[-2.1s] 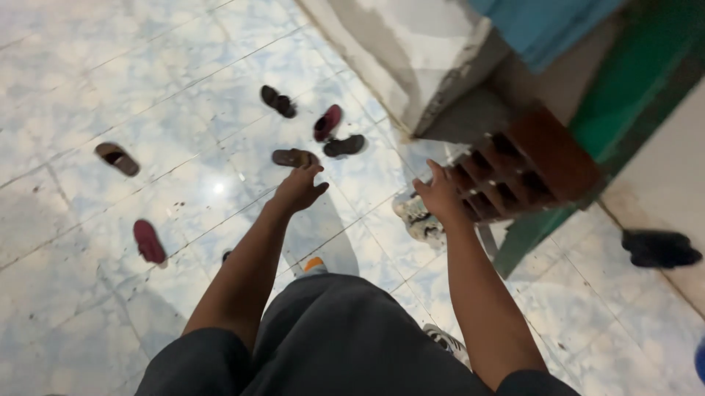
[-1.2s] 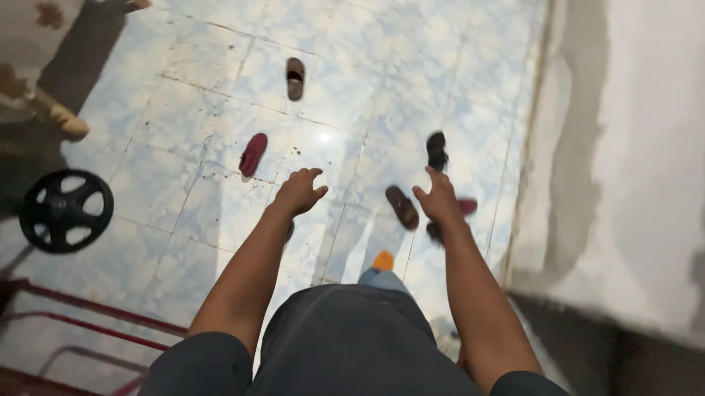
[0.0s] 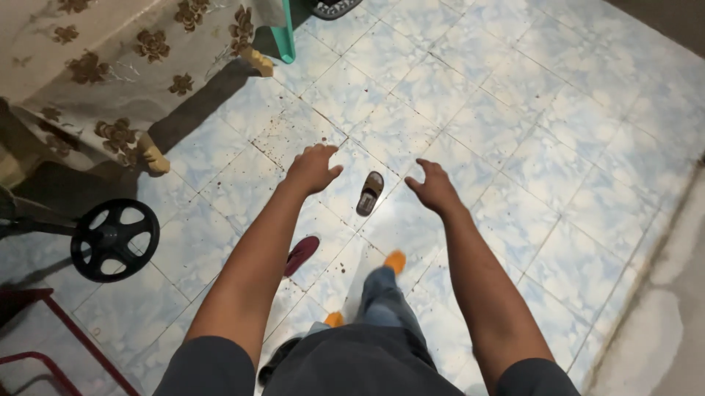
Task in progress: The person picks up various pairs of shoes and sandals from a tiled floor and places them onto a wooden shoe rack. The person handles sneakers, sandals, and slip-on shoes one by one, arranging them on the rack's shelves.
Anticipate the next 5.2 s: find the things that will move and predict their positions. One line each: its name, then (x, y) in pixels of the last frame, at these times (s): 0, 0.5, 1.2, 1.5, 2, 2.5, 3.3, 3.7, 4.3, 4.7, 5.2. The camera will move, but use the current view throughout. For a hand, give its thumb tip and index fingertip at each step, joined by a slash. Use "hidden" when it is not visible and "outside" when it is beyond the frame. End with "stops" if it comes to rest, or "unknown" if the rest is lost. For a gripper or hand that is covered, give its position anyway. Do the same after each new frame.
brown slide sandal: (370, 194) (370, 194) (372, 191) (373, 203) (371, 200) (362, 149) (313, 132) (278, 191) (255, 379) outside outside
left hand: (340, 166)/(336, 149) (369, 119)/(361, 114) (371, 172)/(364, 171) (372, 189)/(365, 185) (369, 185)/(364, 185) (353, 132)/(349, 130) (313, 120)/(296, 125) (288, 187)/(266, 201) outside outside outside
right hand: (407, 179)/(418, 162) (412, 118)/(419, 113) (381, 174)/(388, 180) (375, 169)/(382, 182) (375, 171)/(383, 176) (366, 112)/(374, 115) (326, 106)/(319, 91) (291, 173)/(268, 160) (266, 383)/(228, 381) outside outside

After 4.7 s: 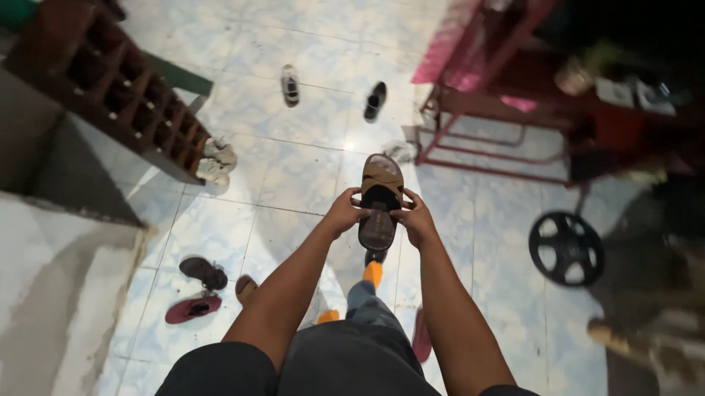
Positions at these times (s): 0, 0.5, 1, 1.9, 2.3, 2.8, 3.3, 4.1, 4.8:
brown slide sandal: (380, 201) (355, 130) (300, 82) (299, 110) (299, 121) stops
left hand: (373, 213)/(363, 191) (350, 141)/(334, 127) (297, 98)/(289, 87) (302, 108)/(296, 115) (301, 121)/(295, 126) (302, 118)/(294, 123) (289, 66)/(282, 70) outside (342, 7)/(349, 8)
right hand: (387, 213)/(403, 188) (365, 137)/(372, 114) (306, 83)/(317, 69) (301, 111)/(311, 109) (299, 120)/(308, 120) (300, 120)/(311, 120) (301, 57)/(309, 53) outside (377, 63)/(395, 73)

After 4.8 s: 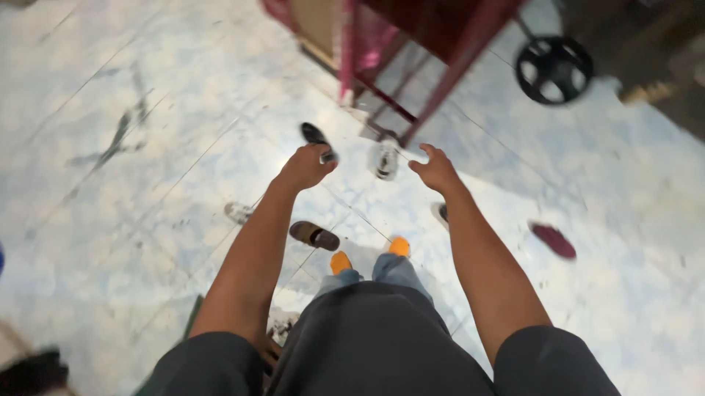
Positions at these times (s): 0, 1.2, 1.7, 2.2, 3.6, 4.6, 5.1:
left hand: (334, 164)/(327, 150) (492, 268)/(486, 248) (488, 255)/(483, 236) (569, 302)/(573, 290) outside outside (463, 369)/(458, 377)
right hand: (410, 162)/(422, 146) (566, 301)/(580, 294) (557, 289)/(570, 282) (578, 373)/(588, 380) outside (445, 373)/(432, 364) (454, 357)/(441, 343)

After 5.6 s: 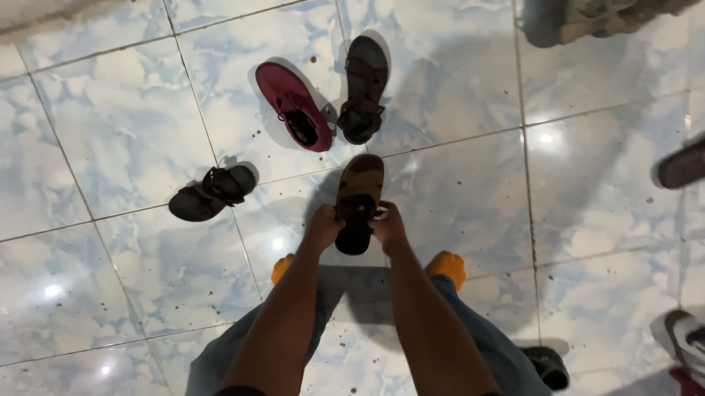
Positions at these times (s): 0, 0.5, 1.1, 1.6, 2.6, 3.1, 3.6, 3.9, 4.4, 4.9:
brown slide sandal: (685, 165) (685, 165) (685, 165) (685, 165) (685, 165) (686, 147) outside outside outside outside
brown slide sandal: (358, 204) (471, 203) outside outside outside (668, 108) outside outside outside outside
left hand: (343, 221)/(338, 218) (445, 236)/(424, 205) outside outside outside (645, 118)/(648, 100) outside outside outside outside
right hand: (367, 221)/(379, 203) (490, 244)/(505, 210) outside outside outside outside/(697, 169) outside outside outside outside

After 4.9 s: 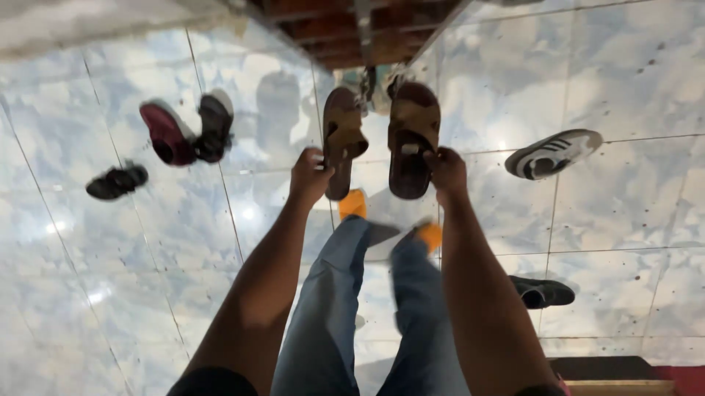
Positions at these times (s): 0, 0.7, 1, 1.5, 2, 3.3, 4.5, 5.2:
brown slide sandal: (413, 140) (393, 93) (390, 72) (387, 74) (379, 73) stops
brown slide sandal: (342, 142) (347, 97) (344, 81) (341, 80) (335, 78) stops
left hand: (331, 168)/(323, 153) (336, 113)/(332, 102) (334, 90)/(327, 80) (327, 83)/(325, 70) (335, 100)/(321, 89) outside outside outside
right hand: (426, 152)/(431, 153) (405, 99)/(408, 105) (400, 77)/(401, 82) (402, 66)/(405, 70) (410, 83)/(422, 71) outside/(141, 375) outside outside

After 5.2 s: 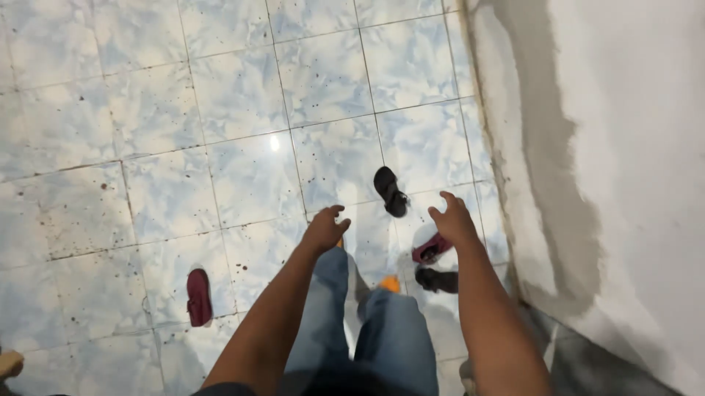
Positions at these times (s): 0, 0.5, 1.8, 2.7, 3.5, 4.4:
black strap sandal: (390, 191) (390, 191) (377, 139) (497, 285) outside outside
left hand: (350, 222)/(344, 210) (379, 204)/(373, 201) (377, 152)/(365, 135) (479, 313)/(499, 283) outside outside
right hand: (429, 210)/(441, 196) (414, 192)/(422, 188) (383, 148)/(389, 145) (497, 322)/(501, 322) outside outside

